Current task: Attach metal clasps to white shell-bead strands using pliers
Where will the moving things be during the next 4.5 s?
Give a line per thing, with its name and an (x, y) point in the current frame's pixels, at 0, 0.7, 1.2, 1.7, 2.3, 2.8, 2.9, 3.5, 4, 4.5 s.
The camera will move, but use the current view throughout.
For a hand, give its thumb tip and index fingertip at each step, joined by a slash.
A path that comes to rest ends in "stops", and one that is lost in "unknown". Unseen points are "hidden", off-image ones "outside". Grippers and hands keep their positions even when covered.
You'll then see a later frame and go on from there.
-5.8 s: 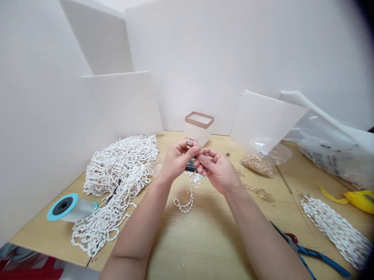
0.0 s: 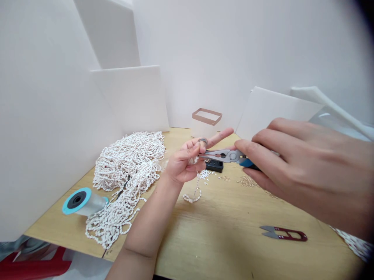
blue-handled needle-nose pliers: hidden hidden (235, 158) (230, 157) (234, 155) (241, 169) (241, 173) (224, 217) (221, 213) (221, 213)
left hand: (204, 147)/(204, 155) (204, 146)/(204, 154) (203, 145)/(202, 154) (204, 144)/(203, 151) (201, 143)/(200, 150) (198, 140)/(198, 148) (198, 137)/(199, 146) (197, 135)/(199, 144) (200, 136)/(201, 144) (201, 136)/(201, 144)

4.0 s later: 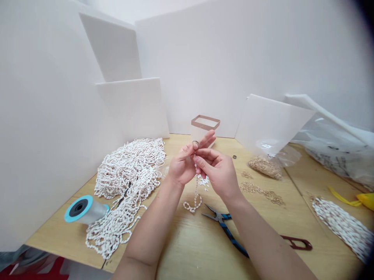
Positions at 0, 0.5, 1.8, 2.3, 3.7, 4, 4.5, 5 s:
white shell-bead strand: (197, 194) (197, 194) (195, 193) (197, 194) (197, 229) (206, 235) (198, 234) (197, 233)
red-handled thread snips: (291, 243) (291, 243) (291, 243) (291, 243) (291, 243) (291, 243) (291, 243) (300, 255)
left hand: (197, 144)/(198, 152) (198, 144)/(198, 151) (199, 145)/(198, 154) (198, 141)/(205, 140) (206, 205)/(202, 201) (207, 225)/(202, 216) (196, 229)/(193, 225) (194, 232)/(193, 229)
right hand: (193, 157)/(193, 154) (193, 158)/(194, 153) (192, 158)/(191, 155) (202, 153)/(200, 152) (201, 201)/(203, 196) (204, 221)/(203, 216) (225, 216)/(222, 199) (297, 258)/(293, 251)

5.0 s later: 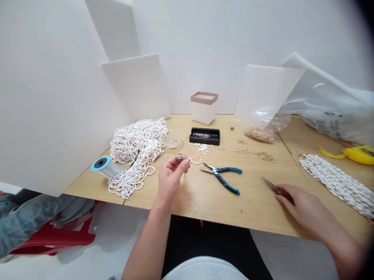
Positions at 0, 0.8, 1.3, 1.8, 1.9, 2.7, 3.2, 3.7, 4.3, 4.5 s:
white shell-bead strand: (191, 163) (190, 171) (191, 162) (188, 165) (189, 163) (194, 167) (188, 161) (191, 167) (196, 159) (195, 159)
red-handled thread snips: (279, 191) (210, 170) (205, 174) (208, 188) (211, 192) (250, 176) (258, 183) stops
left hand: (188, 160)/(188, 162) (194, 160)/(194, 161) (197, 169)/(198, 172) (199, 181)/(199, 186) (203, 187)/(202, 193) (199, 154)/(197, 155) (201, 156)/(200, 157) (204, 164)/(204, 166) (203, 143)/(200, 146) (201, 145)/(198, 149)
right hand: (276, 193)/(274, 191) (207, 173)/(201, 168) (203, 176)/(197, 175) (205, 188)/(199, 188) (210, 193)/(205, 199) (235, 170)/(234, 165) (204, 155)/(201, 156) (206, 163)/(207, 166) (225, 146)/(222, 147) (222, 148)/(219, 150)

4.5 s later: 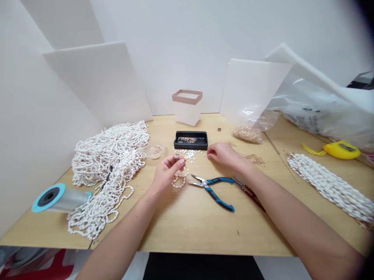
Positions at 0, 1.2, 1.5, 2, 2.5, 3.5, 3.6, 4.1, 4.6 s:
white shell-bead strand: (180, 178) (169, 191) (168, 192) (164, 195) (164, 196) (162, 196) (161, 196) (157, 194) (154, 194)
left hand: (187, 160)/(184, 163) (181, 178)/(182, 179) (180, 179)/(181, 182) (171, 183)/(174, 184) (169, 182)/(173, 184) (164, 186)/(168, 188) (162, 185)/(166, 187) (157, 183)/(160, 185) (150, 184)/(154, 186)
right hand: (211, 155)/(208, 157) (180, 162)/(179, 168) (182, 163)/(179, 169) (176, 166)/(174, 170) (176, 167)/(172, 170) (176, 168)/(170, 166) (177, 167)/(172, 163) (213, 200)/(214, 178) (218, 193)/(217, 189)

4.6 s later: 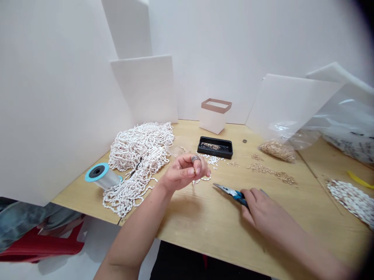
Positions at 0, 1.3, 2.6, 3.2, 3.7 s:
white shell-bead strand: (197, 181) (192, 189) (194, 189) stops
blue-handled needle-nose pliers: (240, 197) (239, 176) (246, 163) (243, 164) (250, 165)
left hand: (196, 171)/(194, 176) (197, 181)/(194, 185) (200, 177)/(199, 182) (204, 179)/(203, 182) (207, 182)/(205, 185)
right hand: (243, 202)/(242, 198) (240, 188)/(232, 171) (254, 173)/(250, 162) (250, 171)/(247, 162) (255, 174)/(250, 166)

